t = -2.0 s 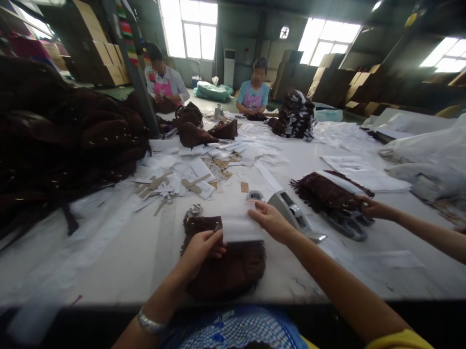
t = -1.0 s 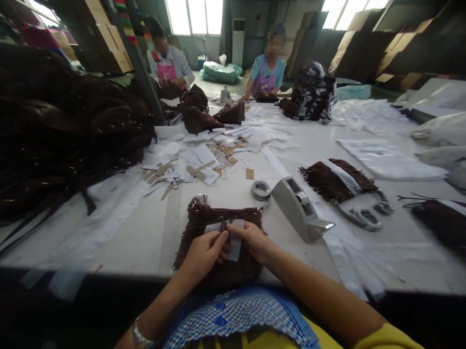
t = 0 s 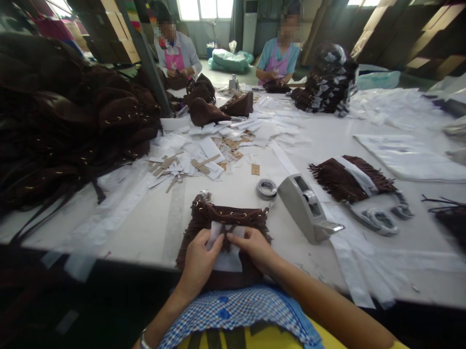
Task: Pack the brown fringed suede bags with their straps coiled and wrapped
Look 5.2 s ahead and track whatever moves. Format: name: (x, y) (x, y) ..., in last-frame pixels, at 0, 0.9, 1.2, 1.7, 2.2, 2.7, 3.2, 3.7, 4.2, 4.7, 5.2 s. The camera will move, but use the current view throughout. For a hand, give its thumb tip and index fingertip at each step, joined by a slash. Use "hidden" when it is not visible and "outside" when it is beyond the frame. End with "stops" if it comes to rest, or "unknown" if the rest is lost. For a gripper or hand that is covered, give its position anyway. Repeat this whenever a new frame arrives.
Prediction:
brown fringed suede bag: (224, 244) (223, 242) (222, 242) (218, 244) (216, 245) (220, 244) (218, 243) (217, 243) (217, 242) (216, 242) (212, 245)
small white tissue sheet: (226, 248) (220, 244) (218, 241) (219, 243) (220, 231) (218, 242) (216, 241) (216, 242) (216, 242) (215, 242) (212, 243)
left hand: (224, 235)/(222, 242) (219, 230)/(221, 224) (221, 235)/(221, 224) (218, 237)/(224, 229) (222, 253)/(228, 246) (224, 235)/(223, 230) (223, 236)/(219, 230) (222, 237)/(218, 230) (222, 237)/(218, 230) (221, 238)/(220, 231) (219, 240)/(220, 232)
right hand: (230, 234)/(229, 242) (224, 233)/(225, 237) (226, 228)/(229, 238) (220, 229)/(226, 241) (221, 228)/(226, 239) (222, 231)/(221, 240) (332, 212)/(328, 212) (352, 220)/(341, 222) (341, 235)/(337, 236) (318, 243)/(319, 245) (215, 229)/(223, 240)

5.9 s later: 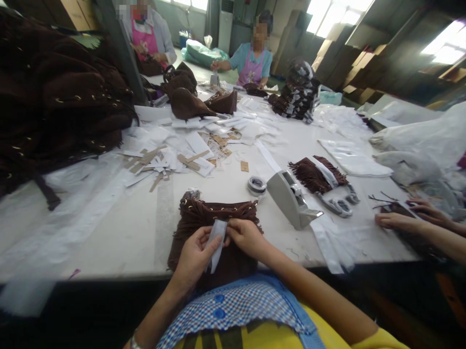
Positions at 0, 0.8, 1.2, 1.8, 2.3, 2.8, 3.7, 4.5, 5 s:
left hand: (221, 237)/(220, 230) (227, 228)/(223, 225) (227, 229)/(222, 225) (221, 240)/(213, 229) (220, 240)/(209, 229) (221, 240)/(209, 230) (221, 241)/(212, 230) (216, 243)/(212, 231) (221, 241)/(215, 230)
right hand: (224, 229)/(223, 237) (220, 255)/(227, 262) (217, 256)/(219, 263) (246, 237)/(241, 241) (319, 201)/(312, 207) (328, 216)/(321, 218) (258, 235)/(250, 236) (224, 237)/(216, 211) (223, 239)/(216, 208)

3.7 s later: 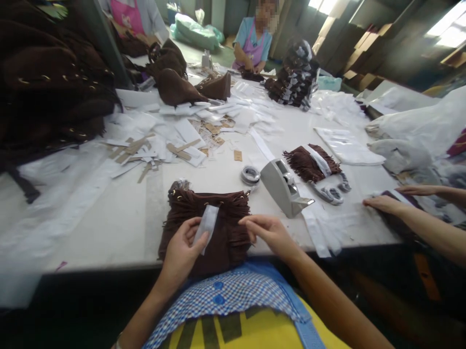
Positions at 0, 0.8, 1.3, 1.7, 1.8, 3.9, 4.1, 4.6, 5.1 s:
brown fringed suede bag: (208, 231) (204, 231) (207, 231) (211, 233) (210, 233) (213, 219) (213, 219) (211, 211) (212, 215)
small white tissue sheet: (206, 227) (203, 228) (207, 228) (207, 225) (208, 225) (198, 222) (202, 217) (209, 198) (209, 198)
left hand: (210, 231)/(202, 220) (205, 232)/(202, 221) (209, 230)/(205, 220) (212, 228)/(204, 214) (212, 228)/(204, 214) (218, 191)/(218, 190) (217, 189)/(218, 185) (230, 244)/(232, 220) (216, 229)/(221, 215)
right hand: (247, 224)/(239, 225) (214, 227)/(206, 201) (214, 228)/(205, 198) (219, 226)/(219, 198) (219, 227)/(216, 202) (225, 207)/(221, 198) (228, 208)/(226, 206) (216, 181)/(215, 180) (247, 226)/(254, 216)

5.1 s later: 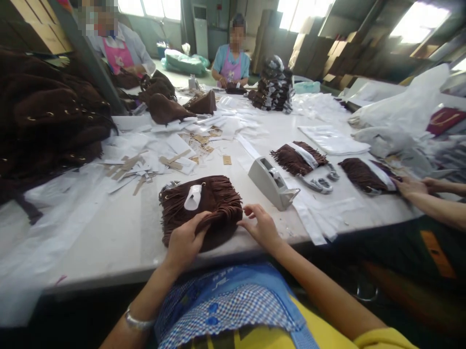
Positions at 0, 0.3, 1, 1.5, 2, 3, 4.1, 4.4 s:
brown fringed suede bag: (202, 213) (203, 214) (207, 212) (206, 212) (210, 214) (208, 215) (210, 217) (212, 216)
left hand: (207, 226)/(210, 213) (207, 232)/(214, 216) (219, 236)/(228, 217) (216, 238)/(230, 221) (218, 245)/(235, 231) (225, 250)/(228, 227) (154, 227)/(149, 230) (190, 221)/(198, 216)
right hand: (237, 220)/(242, 210) (235, 218)/(237, 214) (243, 226)/(245, 222) (238, 214)/(239, 224) (248, 221)/(247, 211) (235, 230)/(222, 217) (217, 240)/(209, 220) (217, 239)/(209, 221)

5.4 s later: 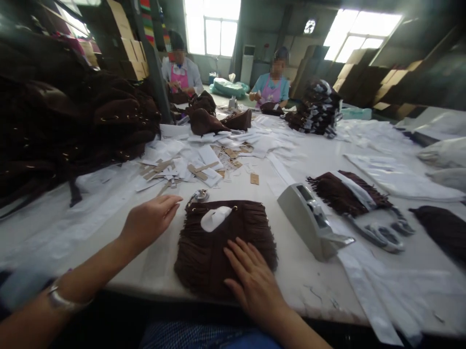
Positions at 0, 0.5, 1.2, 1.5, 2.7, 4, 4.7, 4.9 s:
small white tissue sheet: (216, 218) (231, 230) (230, 223) (231, 228) stops
left hand: (183, 208)/(188, 200) (225, 246)/(233, 242) (230, 239)/(232, 216) (234, 256)/(238, 235) (240, 281)/(244, 247) (238, 276)/(245, 246) stops
right hand: (231, 277)/(225, 249) (230, 280)/(226, 253) (233, 256)/(229, 235) (235, 262)/(229, 239) (351, 246)/(357, 247) (353, 220)/(355, 219) (336, 217)/(329, 201) (320, 211)/(316, 201)

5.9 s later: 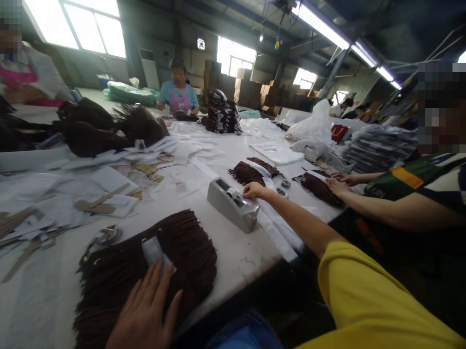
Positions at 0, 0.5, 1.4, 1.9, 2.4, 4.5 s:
brown fringed suede bag: (147, 277) (147, 277) (147, 277) (147, 277) (147, 277) (142, 257)
long white tissue strip: (271, 221) (264, 204) (160, 251) (179, 274) (174, 301) (146, 272)
left hand: (179, 299)/(173, 265) (178, 300)/(173, 265) (149, 275)/(148, 260) (142, 277)/(152, 248) (155, 291)/(169, 274) (134, 280)/(145, 248)
right hand: (241, 195)/(243, 194) (243, 182)/(245, 182) (150, 250)/(148, 220) (134, 259)/(127, 241) (124, 226)/(127, 223) unknown

